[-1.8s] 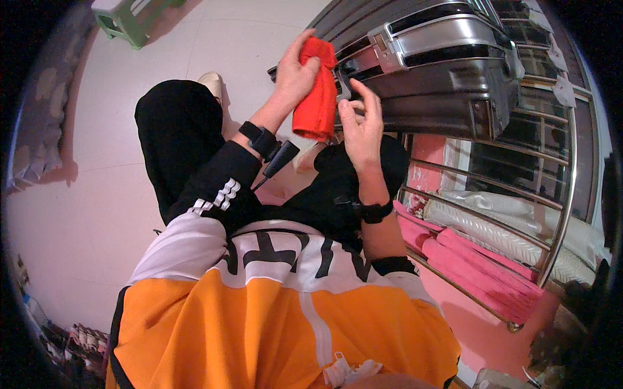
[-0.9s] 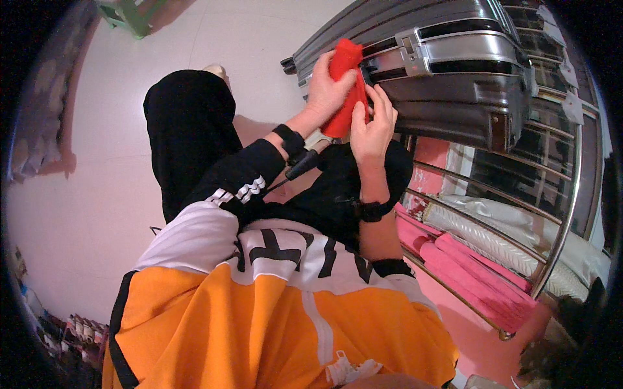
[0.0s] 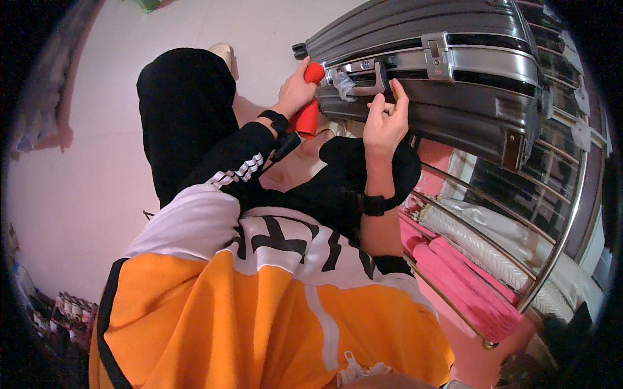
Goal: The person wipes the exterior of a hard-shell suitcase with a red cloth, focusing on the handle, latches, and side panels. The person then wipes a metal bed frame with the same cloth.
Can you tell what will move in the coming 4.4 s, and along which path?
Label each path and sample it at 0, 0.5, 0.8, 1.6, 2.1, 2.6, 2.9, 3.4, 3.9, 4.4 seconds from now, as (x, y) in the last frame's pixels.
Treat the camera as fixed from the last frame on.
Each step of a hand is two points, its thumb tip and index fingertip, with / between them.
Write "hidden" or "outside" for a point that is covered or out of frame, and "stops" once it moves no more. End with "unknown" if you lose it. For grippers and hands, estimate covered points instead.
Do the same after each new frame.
red cloth: (308, 109) (319, 123) (318, 121) (321, 128) (327, 123) (327, 125) (323, 126) (318, 123) (322, 125) (322, 128)
left hand: (314, 84)/(308, 55) (337, 106)/(338, 102) (337, 97)/(337, 99) (345, 98)/(339, 97) (349, 87)/(354, 85) (348, 91)/(348, 94) (342, 97)/(343, 100) (345, 88)/(345, 85) (343, 90)/(340, 90) (344, 94)/(339, 95)
right hand: (378, 95)/(394, 81) (383, 98)/(392, 84) (369, 106)/(376, 98) (359, 99)/(363, 97) (376, 97)/(375, 95) (383, 91)/(382, 91) (383, 101)/(382, 102) (372, 108)/(375, 109) (375, 109)/(375, 112) (380, 105)/(384, 109)

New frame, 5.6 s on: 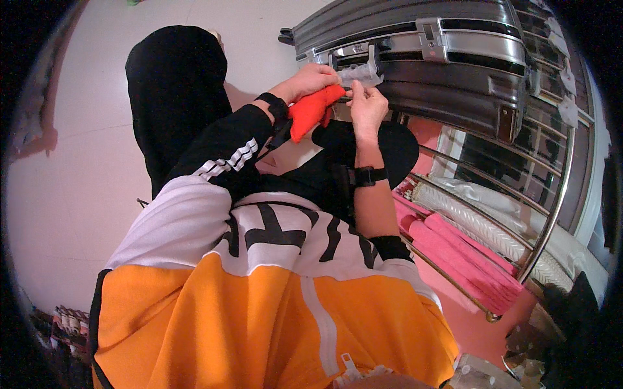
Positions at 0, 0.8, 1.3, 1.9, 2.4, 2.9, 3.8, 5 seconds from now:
left hand: (334, 79)/(334, 84) (320, 82)/(319, 87) (331, 74)/(331, 80) (325, 79)/(325, 84) (348, 74)/(351, 66) (341, 67)/(342, 64) (346, 70)/(345, 66) (357, 74)/(355, 71)
right hand: (356, 81)/(351, 88) (363, 80)/(368, 79) (355, 80)/(359, 88) (382, 71)/(381, 70) (378, 86)/(384, 77) (365, 87)/(379, 78) (364, 82)/(380, 68) (400, 70)/(392, 70)

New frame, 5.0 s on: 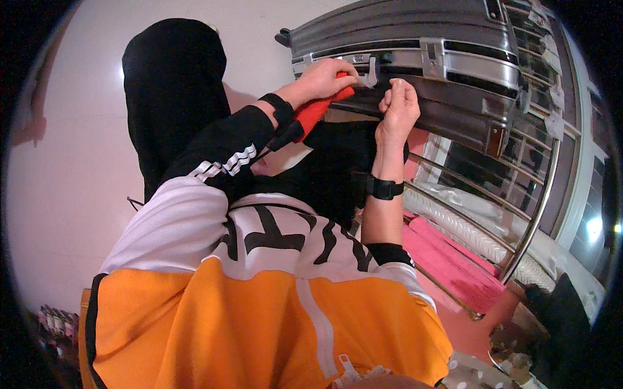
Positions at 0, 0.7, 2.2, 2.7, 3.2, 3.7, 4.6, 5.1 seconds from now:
red cloth: (315, 109) (313, 106) (307, 98) (306, 98) (290, 101) (299, 112) (299, 114) (283, 107)
left hand: (352, 80)/(350, 77) (357, 78)/(355, 69) (344, 86)/(350, 70) (339, 84)/(349, 67) (312, 83)/(319, 73) (325, 81)/(318, 91) (316, 77)/(315, 87) (307, 75)/(307, 79)
right hand: (396, 80)/(389, 80) (377, 88)/(379, 85) (375, 85)/(375, 83) (365, 82)/(365, 69) (360, 79)/(364, 74) (363, 82)/(364, 76) (360, 86)/(362, 78) (351, 89)/(358, 79)

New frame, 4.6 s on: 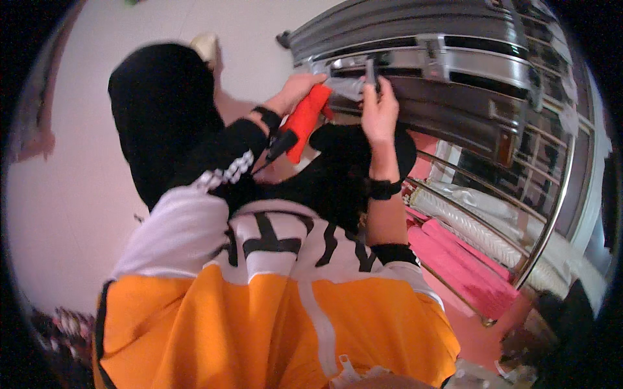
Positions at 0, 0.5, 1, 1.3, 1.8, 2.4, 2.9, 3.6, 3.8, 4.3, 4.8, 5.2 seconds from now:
red cloth: (306, 117) (289, 110) (288, 114) (291, 111) (304, 102) (299, 115) (312, 110) (291, 101) (294, 103) (277, 98) (295, 103) (329, 87)
gray hard-shell suitcase: (419, 68) (419, 68) (419, 68) (419, 68) (419, 68) (419, 68) (419, 68) (419, 68) (419, 68) (419, 68) (419, 68) (440, 38)
left hand: (321, 78)/(321, 88) (311, 76)/(312, 80) (305, 78)/(306, 86) (307, 76)/(308, 82) (329, 76)/(326, 72) (316, 81)/(314, 83) (326, 77)/(330, 83) (306, 69)/(308, 73) (310, 74)/(310, 76) (306, 56)/(310, 54) (326, 75)/(327, 73) (355, 37)/(357, 37)
right hand: (365, 86)/(366, 77) (355, 89)/(362, 79) (352, 85)/(360, 77) (354, 81)/(356, 80) (354, 72)/(354, 68) (356, 81)/(359, 75) (347, 89)/(357, 84) (347, 87)/(347, 77) (340, 95)/(343, 83) (325, 81)/(324, 75) (460, 145)/(470, 140) (417, 99)/(446, 85)

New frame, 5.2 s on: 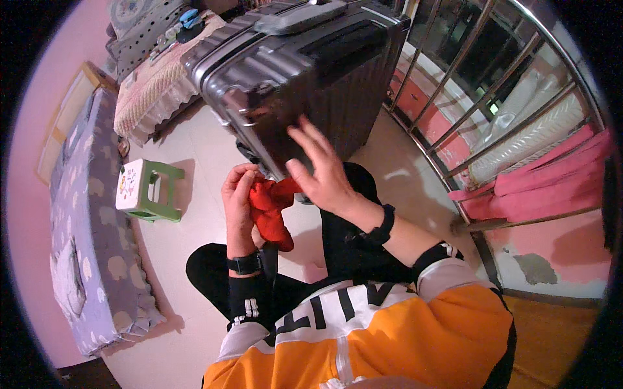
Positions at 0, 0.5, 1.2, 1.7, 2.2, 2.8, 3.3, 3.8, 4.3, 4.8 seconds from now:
red cloth: (271, 207) (327, 110) (321, 118) (363, 107) (320, 111) (310, 154) (334, 155) (337, 149) (327, 141) (299, 163)
gray hard-shell suitcase: (297, 83) (269, 95) (262, 115) (240, 109) (241, 110) (213, 108) (228, 117) (231, 160) (214, 216) (250, 328)
left hand: (247, 172)/(250, 168) (285, 96)/(281, 73) (277, 61)/(272, 38) (227, 64)/(225, 56) (196, 76)/(200, 69) (151, 113)/(156, 98) (230, 88)/(210, 71) (186, 183)/(166, 157) (148, 293)/(136, 281) outside
right hand: (291, 164)/(294, 128) (317, 118)/(329, 78) (321, 135)/(309, 130) (364, 100)/(365, 93) (316, 109)/(314, 103) (304, 131)/(297, 135) (331, 132)/(322, 137) (330, 127)/(322, 130) (320, 120)/(311, 128) (287, 148)/(279, 154)

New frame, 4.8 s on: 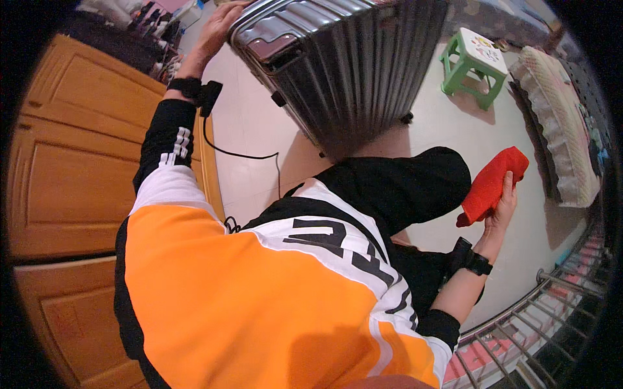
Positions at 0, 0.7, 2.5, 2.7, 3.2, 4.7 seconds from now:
red cloth: (492, 185) (478, 170) (437, 388) outside outside hidden
gray hard-shell suitcase: (341, 68) (211, 112) hidden hidden hidden hidden
left hand: (235, 10)/(243, 5) (117, 126)/(119, 119) unknown
right hand: (511, 174)/(504, 168) (495, 154)/(486, 147) outside outside outside unknown

